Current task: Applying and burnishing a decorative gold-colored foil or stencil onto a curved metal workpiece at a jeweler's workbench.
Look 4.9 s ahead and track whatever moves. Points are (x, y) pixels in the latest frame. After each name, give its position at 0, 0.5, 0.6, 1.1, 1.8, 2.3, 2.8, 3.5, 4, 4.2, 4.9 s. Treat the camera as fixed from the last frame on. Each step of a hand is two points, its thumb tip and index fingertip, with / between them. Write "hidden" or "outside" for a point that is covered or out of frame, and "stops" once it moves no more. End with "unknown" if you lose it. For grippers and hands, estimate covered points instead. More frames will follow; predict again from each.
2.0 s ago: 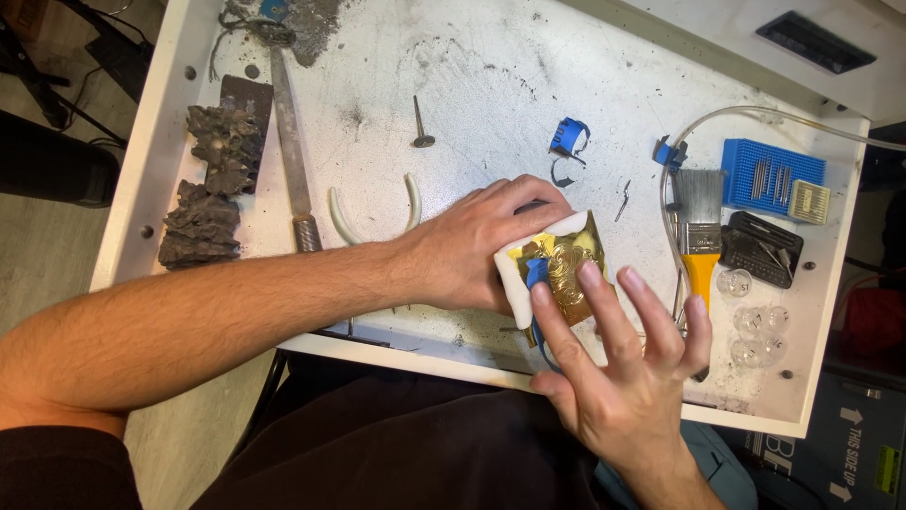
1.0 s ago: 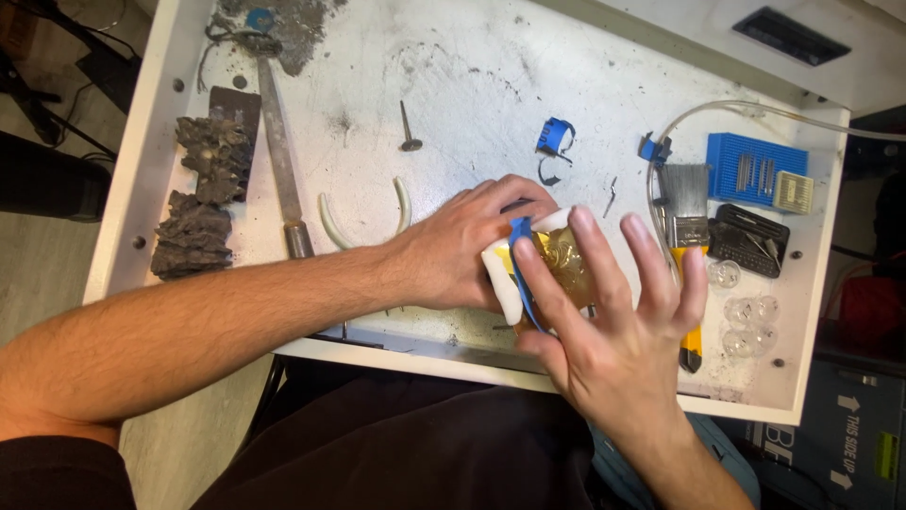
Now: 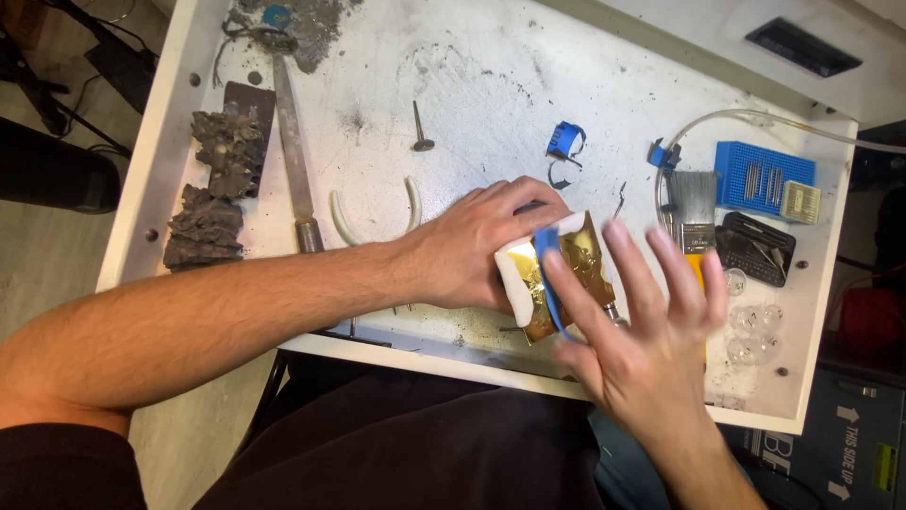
blue polishing strip: (548, 269) (553, 278) (547, 264) (544, 283) (536, 300) (525, 261) (538, 301) (545, 325) (535, 266) (552, 323) (533, 289)
right hand: (550, 351)/(550, 257) (552, 374)/(554, 273) (545, 359)/(548, 256) (562, 354)/(547, 282) (544, 371)/(536, 301) (526, 312)/(525, 255) (551, 360)/(539, 301) (569, 392)/(549, 325) (537, 317)/(535, 258) (563, 371)/(552, 309) (536, 337)/(534, 279)

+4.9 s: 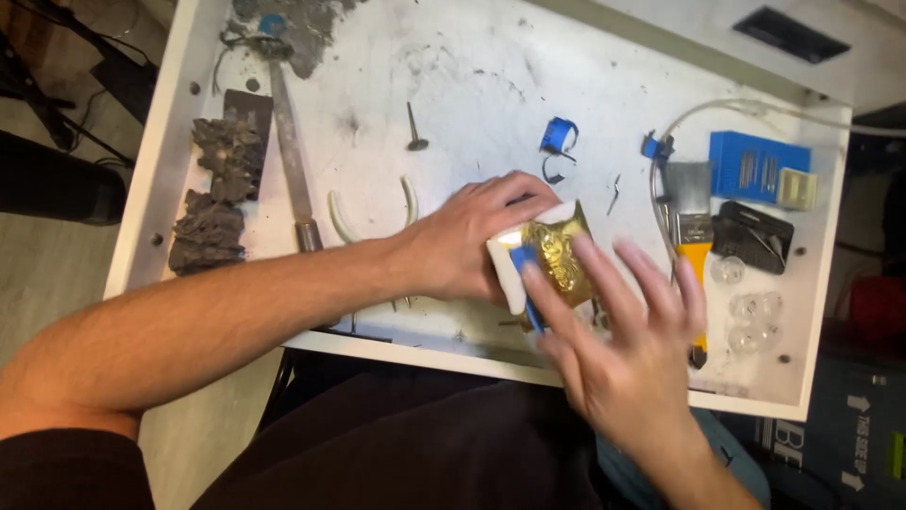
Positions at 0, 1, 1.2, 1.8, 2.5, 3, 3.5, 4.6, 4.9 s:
blue polishing strip: (528, 282) (527, 266) (537, 296) (538, 307) (546, 296) (535, 240) (556, 294) (521, 264) (534, 281)
left hand: (531, 310)/(571, 209) (537, 313)/(568, 217) (534, 310)/(570, 221) (534, 314)/(568, 219) (529, 312)/(566, 218) (531, 315)/(563, 231) (533, 308)/(569, 217) (535, 311)/(570, 223) (542, 307)/(571, 232)
right hand: (531, 329)/(529, 272) (539, 314)/(528, 260) (552, 361)/(538, 295) (552, 361)/(538, 296) (561, 345)/(551, 290) (539, 297)/(538, 237) (581, 343)/(562, 298) (524, 313)/(526, 259) (548, 325)/(536, 275)

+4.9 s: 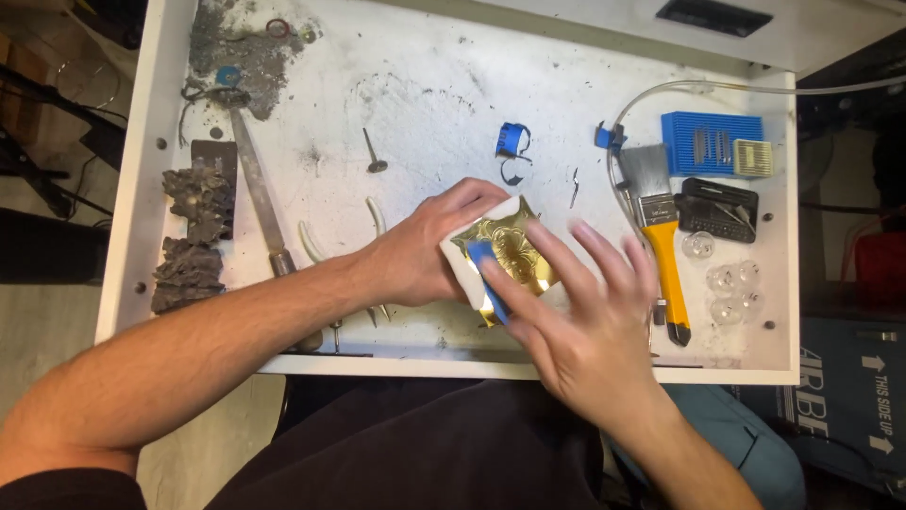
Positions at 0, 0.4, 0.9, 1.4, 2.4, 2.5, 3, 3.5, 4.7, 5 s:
blue polishing strip: (487, 273) (494, 254) (520, 295) (496, 266) (487, 268) (510, 301) (468, 250) (500, 296) (503, 257) (509, 271)
right hand: (507, 313)/(486, 267) (515, 296)/(497, 249) (546, 346)/(521, 294) (518, 314)/(499, 266) (507, 314)/(490, 266) (542, 353)/(515, 301) (486, 298)/(467, 250) (520, 343)/(504, 297) (519, 305)/(507, 256) (527, 308)/(511, 266)

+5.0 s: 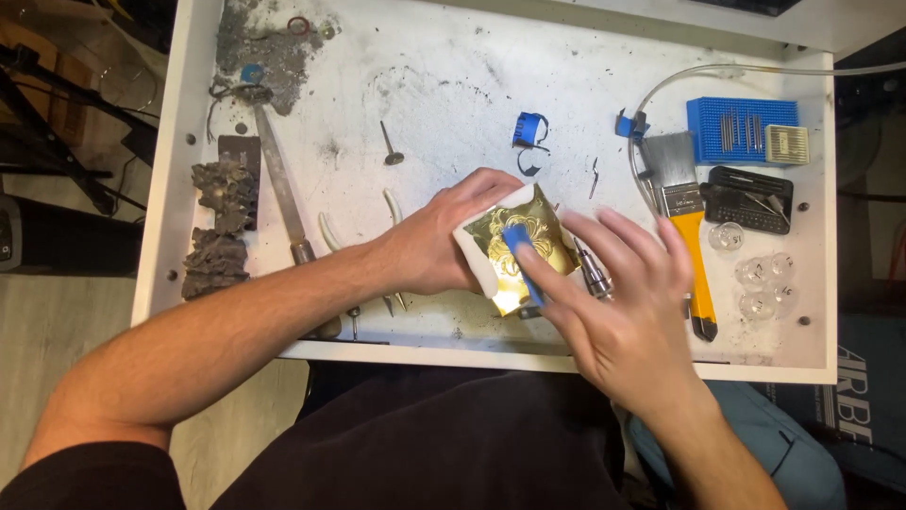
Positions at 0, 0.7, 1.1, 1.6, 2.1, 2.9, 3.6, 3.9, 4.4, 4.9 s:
blue polishing strip: (522, 258) (541, 251) (523, 241) (540, 279) (515, 232) (526, 247) (505, 230) (491, 219) (521, 260) (551, 266)
left hand: (515, 293)/(536, 204) (512, 292)/(534, 197) (518, 293)/(539, 203) (516, 296)/(537, 208) (515, 292)/(534, 202) (514, 293)/(537, 206) (514, 291)/(534, 205) (512, 287)/(533, 233) (514, 292)/(538, 210) (510, 294)/(536, 203)
right hand: (541, 296)/(524, 253) (559, 290)/(542, 249) (533, 287)/(525, 239) (560, 329)/(542, 281) (524, 277)/(517, 229) (542, 293)/(529, 243) (519, 280)/(509, 228) (498, 265)/(489, 216) (539, 306)/(524, 259) (572, 316)/(553, 265)

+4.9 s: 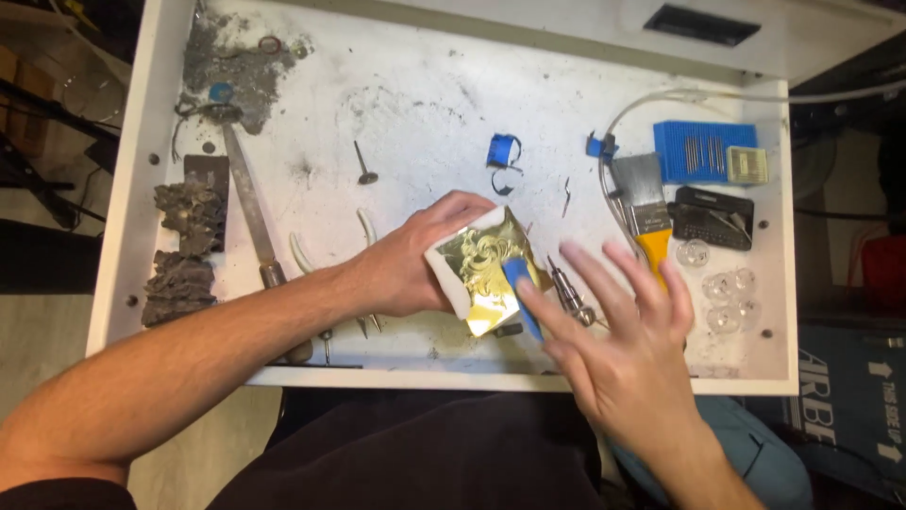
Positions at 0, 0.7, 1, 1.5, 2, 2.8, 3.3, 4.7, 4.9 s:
blue polishing strip: (522, 289) (538, 287) (516, 292) (490, 266) (491, 305) (456, 263) (478, 290) (452, 256) (477, 298)
right hand: (544, 338)/(525, 289) (559, 332)/(539, 288) (529, 340)/(518, 291) (504, 313)/(496, 264) (511, 354)/(493, 305) (458, 315)/(454, 257) (472, 353)/(475, 290) (465, 310)/(449, 257) (483, 351)/(472, 293)

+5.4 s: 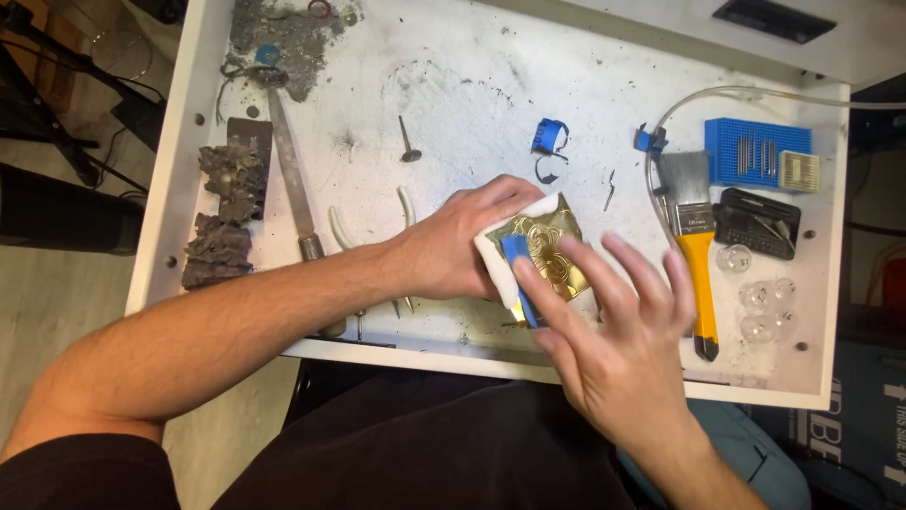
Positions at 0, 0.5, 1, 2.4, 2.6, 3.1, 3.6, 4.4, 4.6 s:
right hand: (532, 323)/(522, 266) (521, 333)/(514, 267) (531, 333)/(521, 271) (518, 325)/(544, 281) (498, 336)/(524, 287) (530, 316)/(544, 279) (526, 336)/(529, 267) (519, 343)/(528, 268) (512, 340)/(521, 264)

